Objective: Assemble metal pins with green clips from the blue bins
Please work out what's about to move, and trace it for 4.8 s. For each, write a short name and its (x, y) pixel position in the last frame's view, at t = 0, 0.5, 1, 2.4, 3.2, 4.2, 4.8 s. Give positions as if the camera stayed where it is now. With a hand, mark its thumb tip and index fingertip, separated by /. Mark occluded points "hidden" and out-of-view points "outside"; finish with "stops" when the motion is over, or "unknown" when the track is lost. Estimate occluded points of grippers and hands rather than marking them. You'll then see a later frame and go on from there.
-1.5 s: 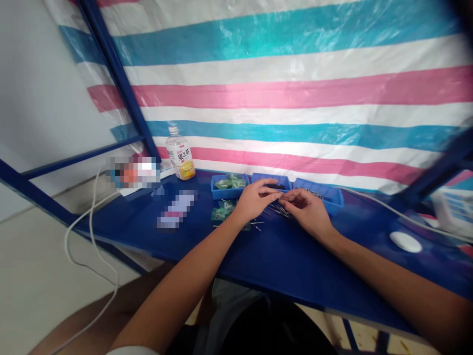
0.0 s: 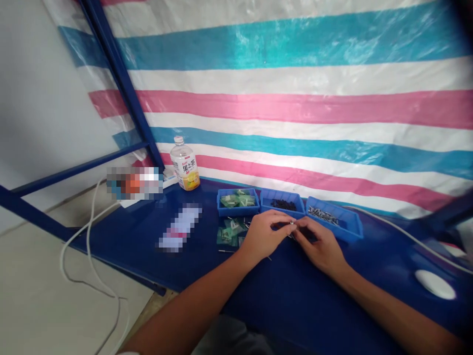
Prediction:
small green plastic packet: hidden hidden hidden hidden hidden (254, 234) (268, 215)
small green plastic packet: (234, 235) (234, 235) (234, 235) (234, 235) (234, 235) (266, 242) (284, 255)
thin metal pin: (293, 223) (302, 225) (294, 228) (294, 222) (323, 209) hidden hidden
left hand: (296, 227)/(298, 224) (301, 228)/(309, 228) (291, 229)/(294, 230) (290, 228)/(290, 212) (283, 215)/(292, 202) (264, 249)/(255, 227) (275, 221)/(273, 215)
right hand: (295, 230)/(294, 234) (300, 232)/(302, 235) (298, 232)/(297, 232) (301, 227)/(296, 212) (319, 213)/(314, 219) (310, 226)/(310, 240) (307, 229)/(305, 230)

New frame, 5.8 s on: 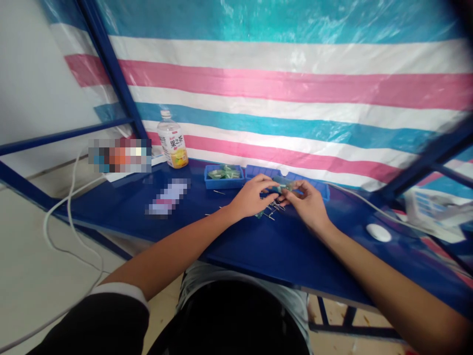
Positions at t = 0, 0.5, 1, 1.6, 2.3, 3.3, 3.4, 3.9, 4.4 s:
small green plastic packet: (281, 188) (275, 185) (277, 190) (263, 180) (233, 169) hidden hidden hidden hidden
small green plastic packet: (250, 204) (250, 204) (250, 204) (250, 204) (250, 204) (249, 201) (249, 201) (267, 186) (270, 190)
left hand: (277, 195)/(281, 186) (273, 190)/(271, 178) (267, 189)/(273, 189) (260, 183)/(268, 173) (242, 169)/(240, 167) (244, 205)/(251, 200) (243, 205)/(250, 199) (261, 194)/(267, 181) (270, 199)/(272, 188)
right hand: (283, 191)/(290, 189) (281, 193)/(286, 182) (286, 193)/(284, 192) (286, 193)/(281, 197) (282, 198)/(277, 201) (282, 199)/(276, 202) (282, 199)/(276, 202) (272, 198)/(275, 188) (274, 197)/(280, 193)

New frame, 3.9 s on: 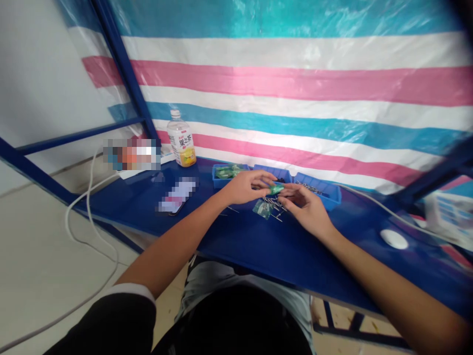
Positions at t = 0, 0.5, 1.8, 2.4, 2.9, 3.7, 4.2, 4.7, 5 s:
small green plastic packet: (276, 188) (279, 192) (278, 193) (286, 192) (283, 192) (281, 192) (279, 197) (284, 193) (282, 191)
left hand: (269, 195)/(275, 182) (278, 200)/(280, 188) (280, 202)/(280, 192) (281, 199)/(283, 184) (284, 201)/(286, 183) (281, 197)/(285, 181) (287, 196)/(290, 194) (275, 191)/(282, 192) (276, 191)/(281, 188)
right hand: (280, 200)/(283, 189) (282, 199)/(288, 195) (281, 202)/(285, 194) (284, 202)/(290, 196) (280, 206)/(285, 192) (285, 200)/(290, 196) (289, 199)/(292, 197) (293, 198)/(291, 195) (295, 195)/(291, 194)

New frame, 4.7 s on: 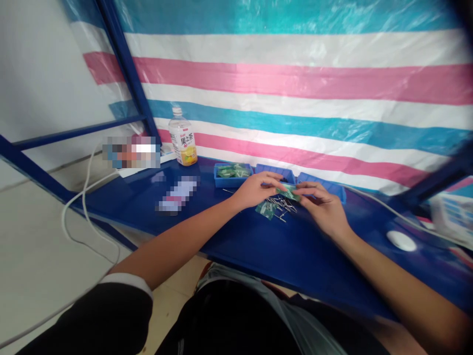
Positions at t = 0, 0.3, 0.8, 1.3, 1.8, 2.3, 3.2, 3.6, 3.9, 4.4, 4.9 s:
left hand: (278, 190)/(286, 191) (279, 190)/(284, 187) (267, 175)/(278, 172) (253, 183)/(247, 170) (261, 177)/(257, 165) (276, 188)/(280, 184) (280, 194)/(283, 193) (282, 194)/(285, 191) (281, 192)/(287, 189) (283, 193)/(289, 190) (279, 192)/(277, 186)
right hand: (297, 197)/(294, 194) (299, 194)/(294, 193) (294, 197)/(290, 198) (289, 202)/(283, 201) (279, 206)/(271, 197) (283, 200)/(278, 200) (284, 198)/(283, 196) (283, 202)/(286, 197) (289, 196)/(289, 192) (286, 197)/(287, 196) (284, 198)/(283, 197)

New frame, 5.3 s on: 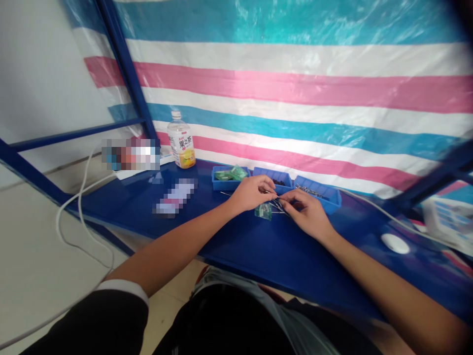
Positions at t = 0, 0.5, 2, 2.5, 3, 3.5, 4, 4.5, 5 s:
thin metal pin: hidden hidden hidden hidden (279, 194) (279, 195) (282, 196) (289, 187) hidden
left hand: (276, 198)/(274, 191) (281, 201)/(280, 184) (268, 198)/(274, 194) (273, 198)/(280, 192) (278, 196)/(279, 192) (277, 198)/(272, 189) (281, 199)/(282, 184) (276, 198)/(277, 191) (273, 197)/(276, 194)
right hand: (282, 202)/(280, 203) (280, 203)/(279, 206) (283, 204)/(275, 203) (288, 198)/(284, 197) (284, 201)/(280, 198) (282, 200)/(280, 199) (281, 200)/(277, 207) (288, 190)/(282, 195) (288, 193)/(287, 196)

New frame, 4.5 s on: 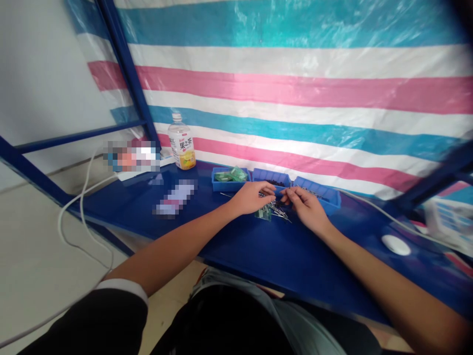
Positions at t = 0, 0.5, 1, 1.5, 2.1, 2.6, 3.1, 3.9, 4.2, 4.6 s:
thin metal pin: hidden hidden hidden hidden (277, 197) (277, 196) (281, 195) (281, 193) (292, 181) hidden
right hand: (287, 191)/(282, 196) (287, 194)/(287, 198) (287, 204)/(280, 203) (281, 199)/(284, 195) (277, 204)/(279, 192) (281, 201)/(277, 199) (284, 197)/(279, 204) (284, 196)/(280, 203) (290, 184)/(286, 196) (289, 196)/(287, 196)

